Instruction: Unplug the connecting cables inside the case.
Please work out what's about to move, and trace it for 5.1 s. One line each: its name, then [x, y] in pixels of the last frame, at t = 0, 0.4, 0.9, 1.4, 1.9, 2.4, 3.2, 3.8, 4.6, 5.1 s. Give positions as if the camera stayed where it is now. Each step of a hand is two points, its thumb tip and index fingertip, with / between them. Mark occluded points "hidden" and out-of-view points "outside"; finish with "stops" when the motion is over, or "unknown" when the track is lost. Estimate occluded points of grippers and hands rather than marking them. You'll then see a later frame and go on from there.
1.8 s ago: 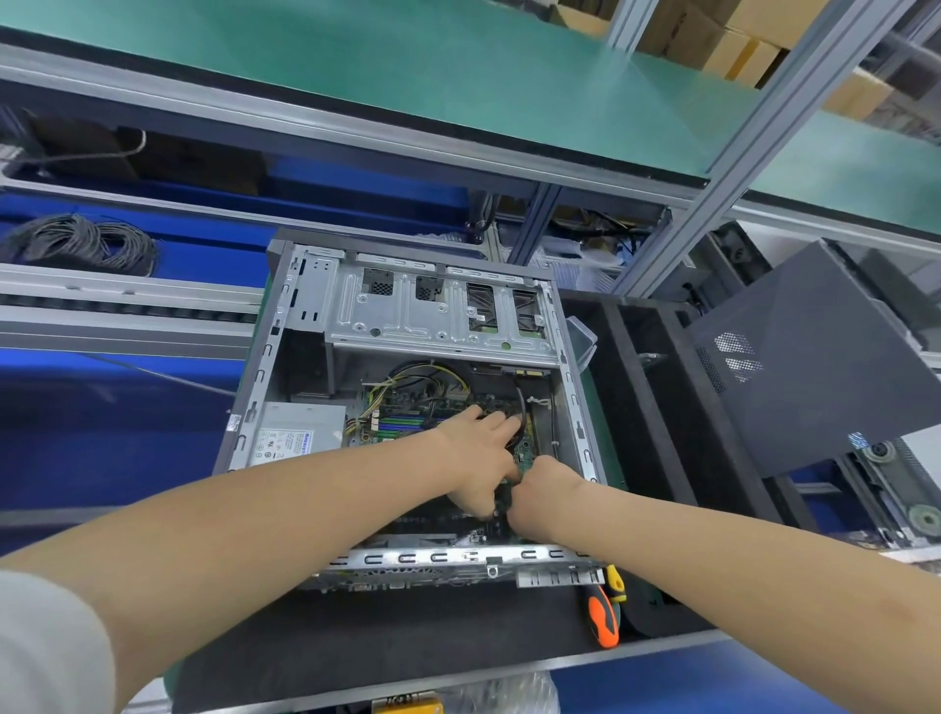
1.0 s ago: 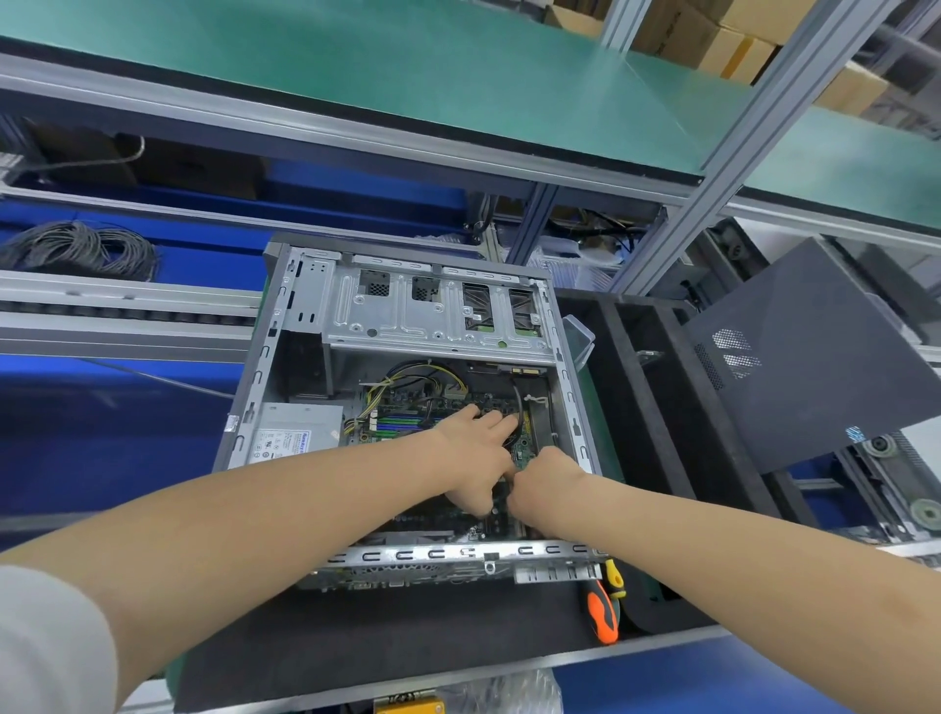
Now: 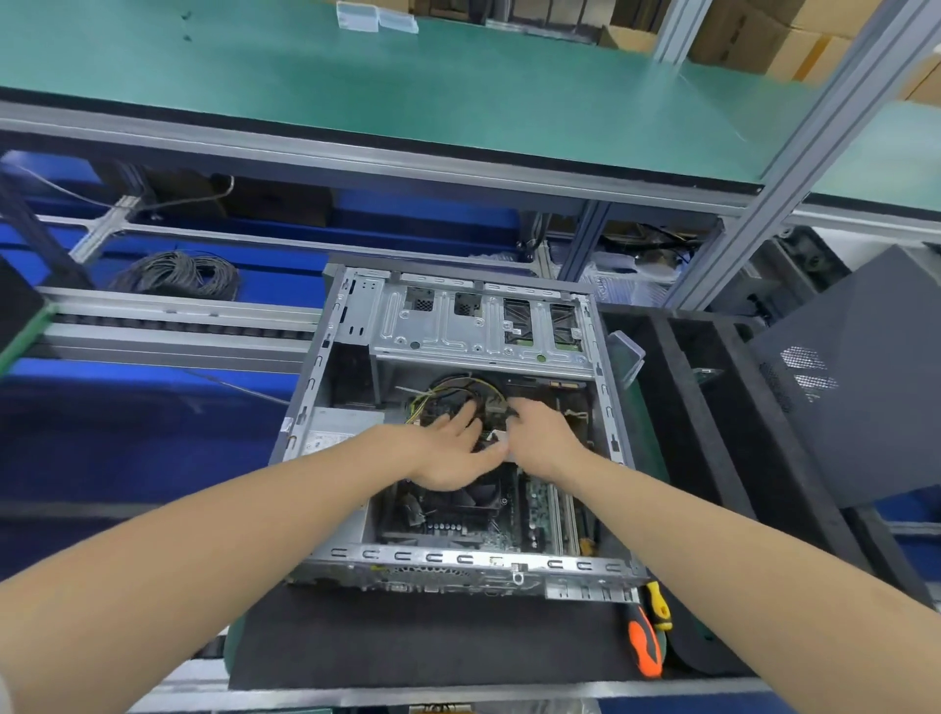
bundle of black and yellow cables with white ties: [497, 427] [482, 415] [483, 412] stops
left hand: [512, 448]/[478, 417] [507, 433]/[451, 398] [511, 443]/[454, 403] [511, 449]/[465, 409] stops
right hand: [515, 421]/[508, 415] [494, 395]/[507, 415] [516, 394]/[527, 378] [494, 392]/[502, 409] [497, 391]/[501, 408] [492, 409]/[507, 413] [500, 406]/[504, 393] [505, 407]/[501, 379] [507, 402]/[501, 393] [506, 397]/[505, 406]

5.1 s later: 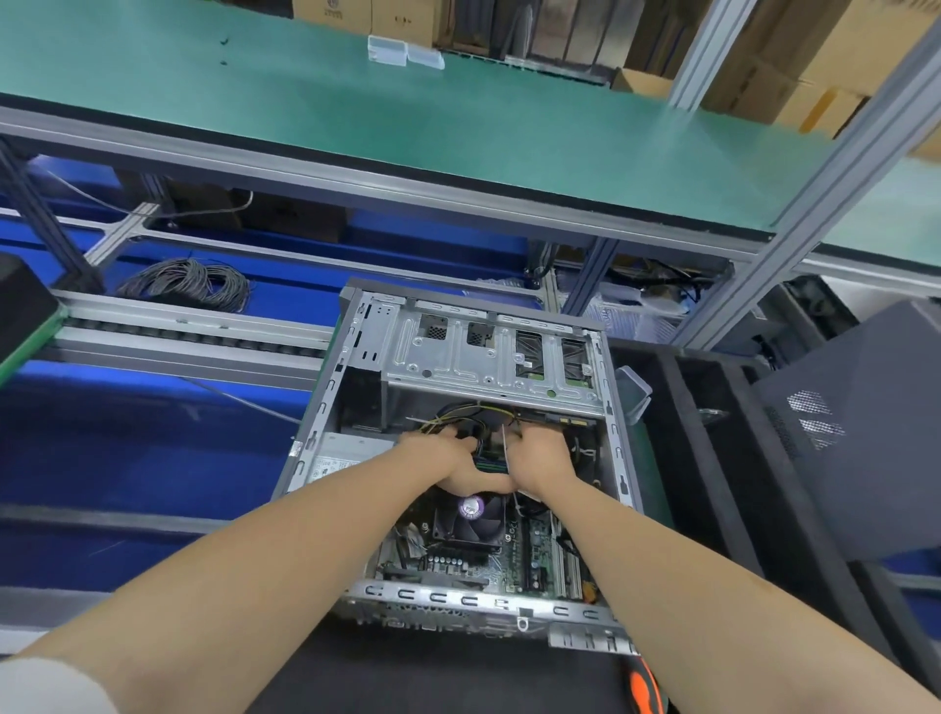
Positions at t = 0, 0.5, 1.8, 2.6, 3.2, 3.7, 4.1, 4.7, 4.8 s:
left hand: [520, 487]/[470, 437] [445, 456]/[464, 416] [430, 469]/[454, 446] [437, 468]/[448, 438] [440, 462]/[444, 442] [439, 467]/[445, 447] [429, 469]/[456, 442] [425, 474]/[449, 440] [423, 474]/[449, 439]
right hand: [513, 429]/[511, 438] [502, 445]/[522, 443] [494, 435]/[503, 432] [496, 433]/[493, 421] [500, 434]/[492, 420] [490, 415]/[498, 427] [488, 433]/[495, 430] [488, 437]/[484, 419] [490, 437]/[486, 421]

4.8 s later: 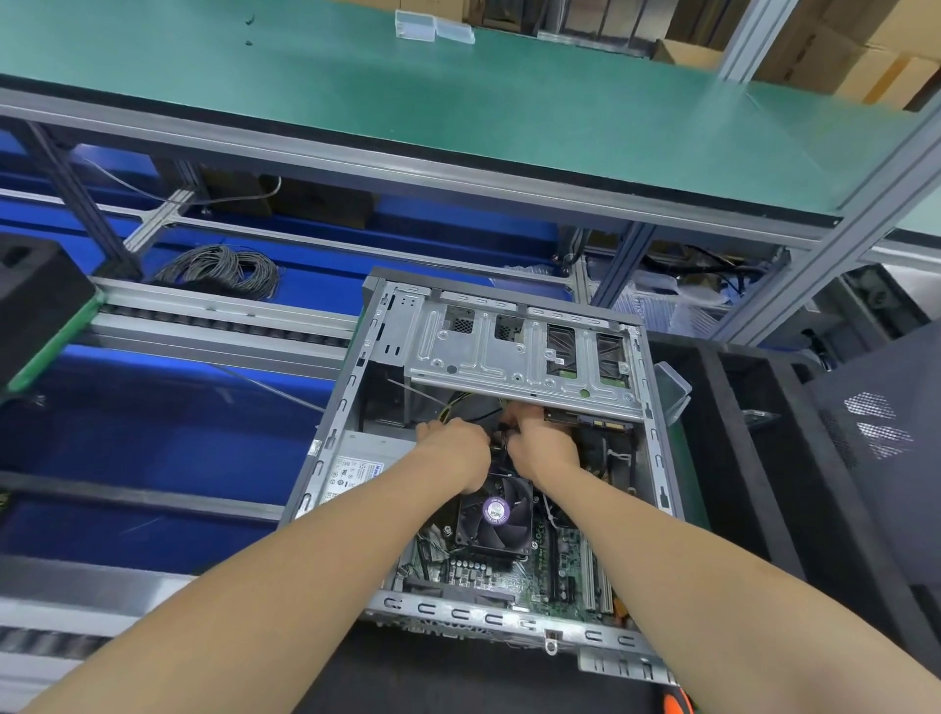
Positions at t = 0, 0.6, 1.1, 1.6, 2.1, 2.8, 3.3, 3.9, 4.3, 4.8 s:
bundle of black and yellow cables with white ties: [497, 437] [499, 434] [529, 441] [547, 447] [573, 447] [554, 441] [544, 509] [545, 509] [560, 490] [563, 495]
left hand: [447, 472]/[473, 436] [452, 474]/[472, 436] [507, 463]/[518, 450] [537, 428]/[539, 446] [595, 475]/[574, 440] [524, 434]/[526, 440] [492, 489]/[506, 502] [530, 494]/[512, 491] [547, 492]/[535, 488] [560, 509]/[540, 505]
right hand: [517, 435]/[513, 418] [508, 425]/[521, 407] [541, 426]/[541, 440] [550, 428]/[532, 439] [564, 413]/[555, 415] [585, 441]/[577, 448] [594, 487]/[592, 489] [585, 494]/[587, 476] [598, 484]/[590, 456] [595, 484]/[580, 461]

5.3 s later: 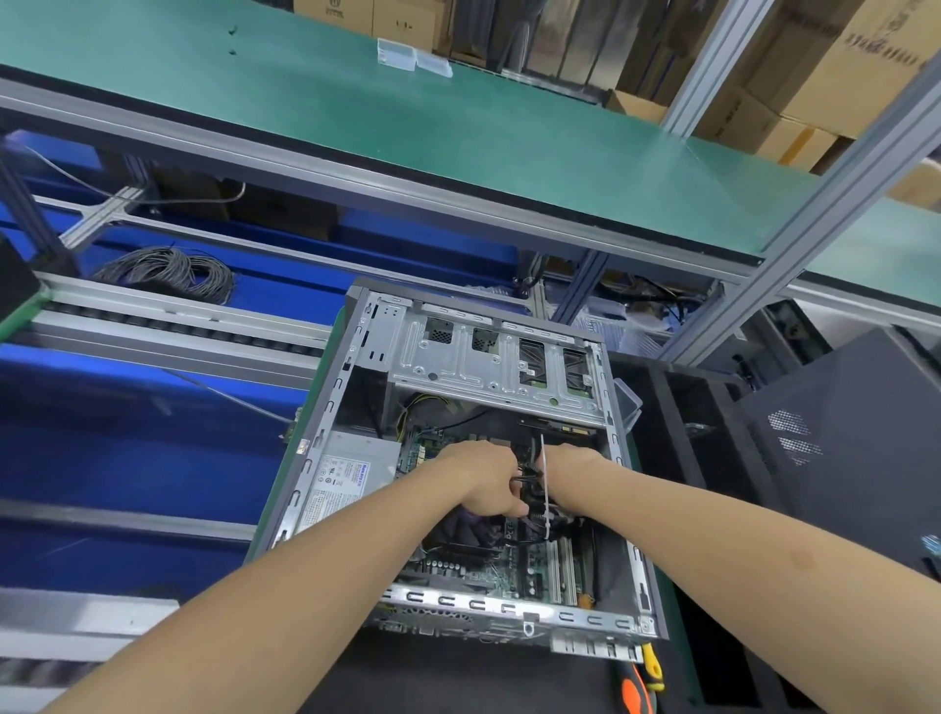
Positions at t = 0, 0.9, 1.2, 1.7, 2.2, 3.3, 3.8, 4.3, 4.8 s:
bundle of black and yellow cables with white ties: [532, 495] [566, 400] [587, 403] [637, 408] [627, 397] [592, 416] [566, 420] [488, 387] [410, 368]
left hand: [528, 506]/[502, 505] [545, 387]/[567, 386] [594, 386]/[597, 374] [563, 450]/[556, 461] [521, 406]/[520, 432] [575, 421]/[574, 419] [557, 425]/[544, 433] [453, 360]/[462, 384] [375, 326]/[384, 360]
right hand: [564, 493]/[547, 463] [598, 362]/[561, 389] [614, 400]/[612, 389] [679, 409]/[664, 396] [694, 401]/[683, 387] [620, 398]/[605, 406] [586, 427]/[571, 411] [556, 403]/[545, 400] [517, 423]/[495, 425]

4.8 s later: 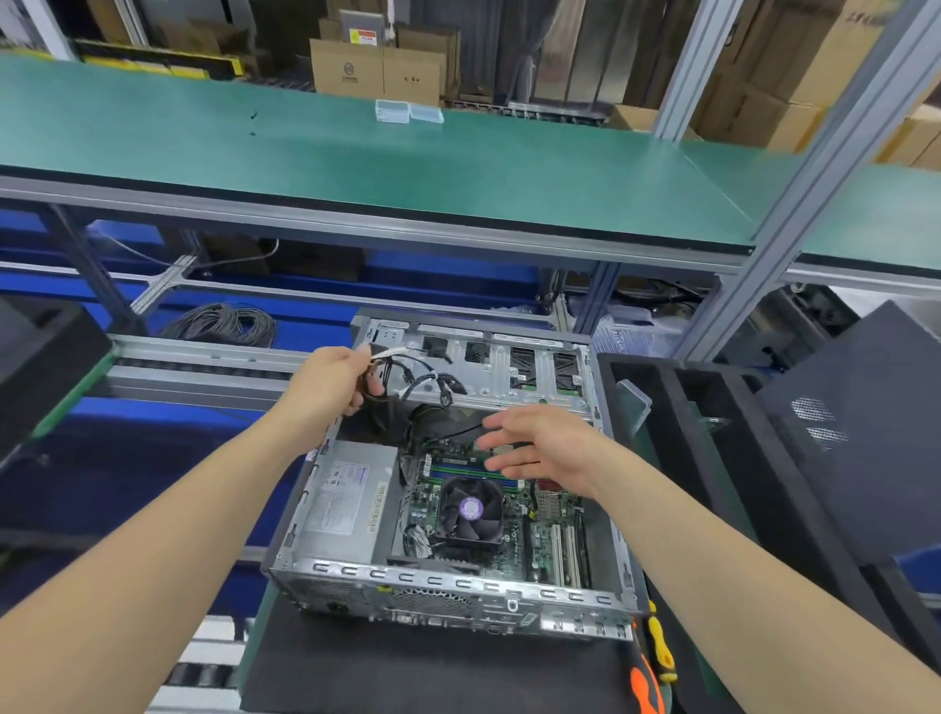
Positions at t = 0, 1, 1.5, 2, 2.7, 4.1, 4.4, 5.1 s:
bundle of black and yellow cables with white ties: [400, 380] [419, 424] [411, 416] [403, 436] [400, 412] [416, 421] [419, 420] [439, 423]
left hand: [367, 346]/[376, 375] [446, 444]/[460, 440] [409, 444]/[422, 442] [409, 463]/[412, 451] [391, 408]/[374, 414] [422, 412]/[446, 365] [422, 428]/[445, 358] [427, 421]/[450, 367]
right hand: [502, 422]/[484, 426] [510, 456]/[507, 464] [540, 472]/[528, 461] [476, 448]/[462, 440] [449, 443]/[453, 445] [443, 432]/[451, 443] [505, 446]/[511, 461] [552, 487]/[526, 479]

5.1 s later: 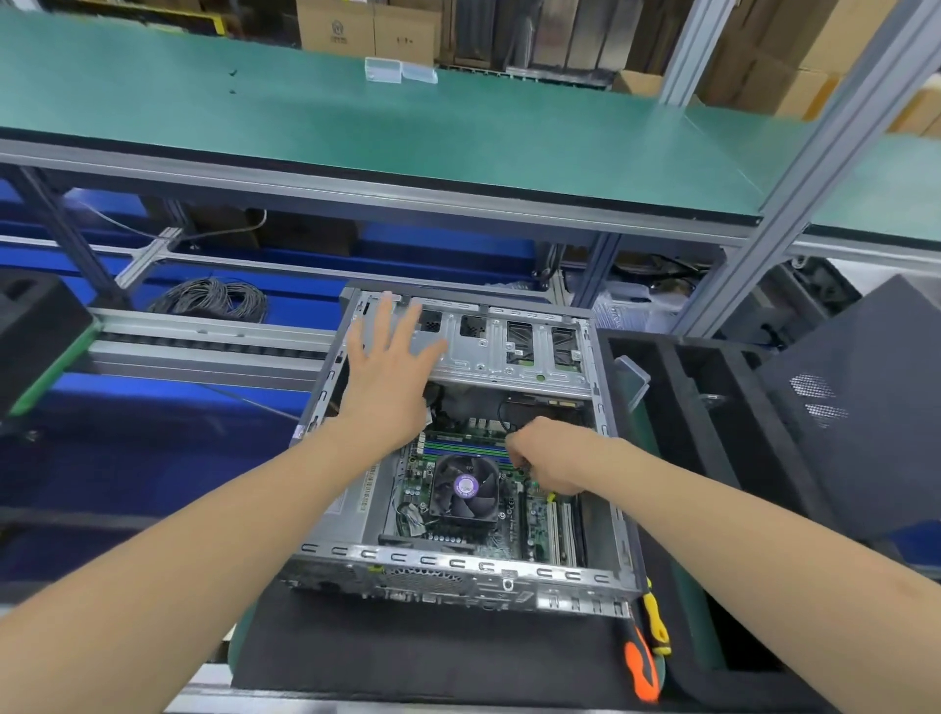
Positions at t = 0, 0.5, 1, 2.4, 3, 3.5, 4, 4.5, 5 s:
bundle of black and yellow cables with white ties: [432, 399] [379, 382] [379, 382] [379, 382] [379, 382] [379, 382] [419, 408] stops
left hand: [420, 397]/[444, 341] [477, 484]/[494, 461] [456, 480]/[487, 447] [472, 478]/[477, 457] [417, 416]/[453, 437] [411, 411]/[457, 412] [415, 412]/[447, 407] stops
right hand: [549, 464]/[522, 456] [582, 552]/[571, 535] [548, 468]/[537, 478] [479, 527]/[465, 526] [409, 502]/[420, 488] [419, 465]/[427, 445] [412, 476]/[413, 453] [405, 470]/[419, 452] [403, 465]/[418, 450]

